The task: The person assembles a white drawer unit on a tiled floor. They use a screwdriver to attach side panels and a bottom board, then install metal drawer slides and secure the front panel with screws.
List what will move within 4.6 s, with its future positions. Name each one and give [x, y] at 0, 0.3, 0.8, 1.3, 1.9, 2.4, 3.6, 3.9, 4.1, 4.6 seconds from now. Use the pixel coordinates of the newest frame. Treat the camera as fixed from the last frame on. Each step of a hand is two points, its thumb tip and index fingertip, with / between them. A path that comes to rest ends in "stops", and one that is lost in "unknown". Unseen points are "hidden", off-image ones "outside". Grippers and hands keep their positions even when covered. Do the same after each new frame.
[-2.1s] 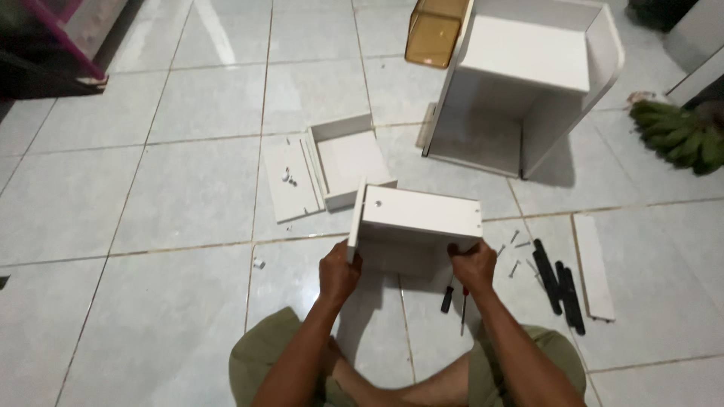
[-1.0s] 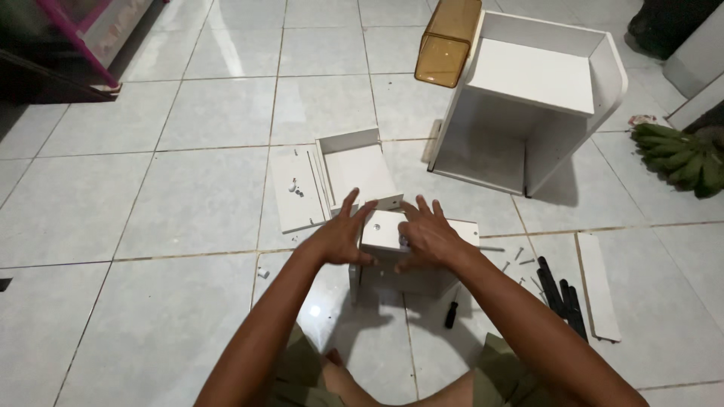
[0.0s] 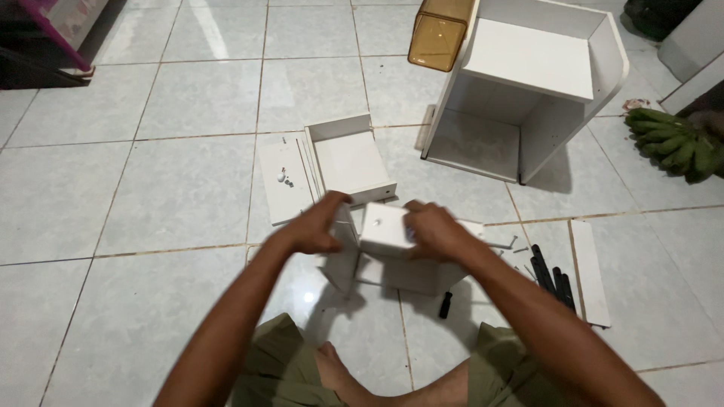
white drawer box: [414, 251] [419, 250] [426, 245] [425, 242] [422, 276] [418, 288] [407, 238] [409, 241] stops
white drawer front panel: [343, 251] [347, 251] [355, 237] [355, 230] [352, 277] [349, 281] [352, 230] [352, 240] stops
purple and red handled screwdriver: [443, 237] [446, 234] [534, 248] [480, 281] [498, 267] [497, 278] hidden hidden hidden hidden
left hand: [339, 248]/[351, 199] [349, 241]/[357, 194] [364, 280]/[352, 243] [360, 264]/[357, 256] [357, 221]/[350, 227] [357, 231]/[348, 234] [359, 240]/[353, 171] [352, 278]/[372, 197] [351, 271]/[362, 199] [348, 269]/[355, 214]
right hand: [412, 257]/[414, 235] [414, 252]/[421, 230] [484, 245]/[519, 244] [455, 265]/[465, 261] [455, 249]/[462, 252] [450, 264]/[455, 270] [430, 258]/[414, 205] [430, 257]/[414, 210] stops

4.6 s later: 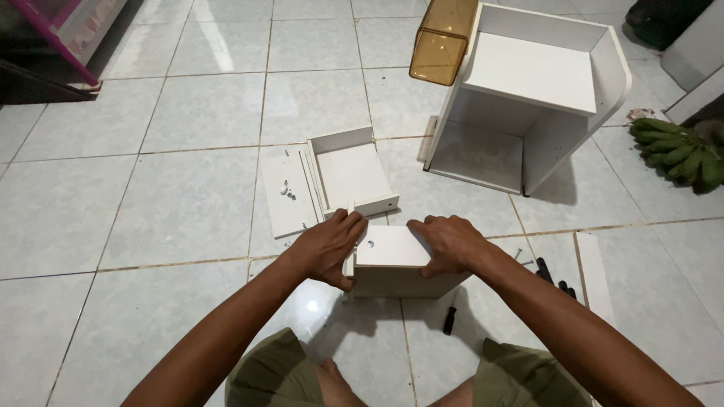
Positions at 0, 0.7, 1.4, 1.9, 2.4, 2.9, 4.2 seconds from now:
white drawer box: [408, 261] [409, 264] [410, 264] [411, 260] [415, 262] [419, 260] [424, 263]
purple and red handled screwdriver: hidden hidden hidden hidden [407, 224] [503, 219] [505, 250]
left hand: [348, 284]/[355, 228] [348, 294]/[350, 236] [353, 293]/[362, 228] [357, 291]/[364, 227] [357, 288]/[366, 227] [355, 288]/[365, 225] [360, 293]/[368, 219]
right hand: [431, 274]/[414, 230] [433, 277]/[411, 230] [437, 278]/[413, 230] [432, 277]/[418, 223] [430, 162]/[425, 175] [468, 153]/[479, 159] [527, 187]/[527, 179]

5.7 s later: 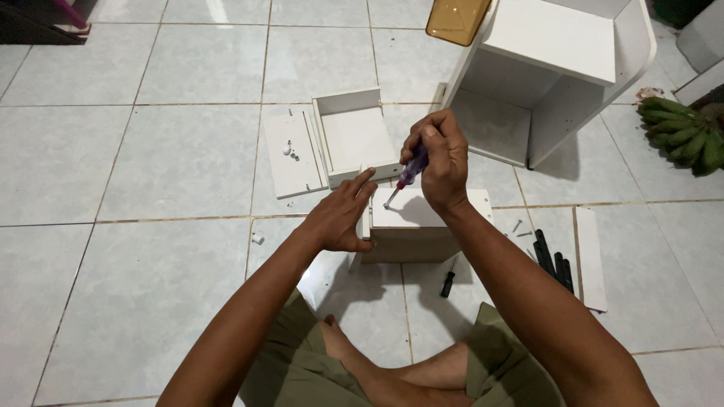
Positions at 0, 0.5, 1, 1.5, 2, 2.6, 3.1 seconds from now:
right hand: [431, 126]/[422, 132] [387, 148]/[398, 144] [406, 165]/[392, 135] [394, 146]/[414, 128] [389, 161]/[412, 149] [387, 155]/[420, 157] [383, 167]/[392, 149]

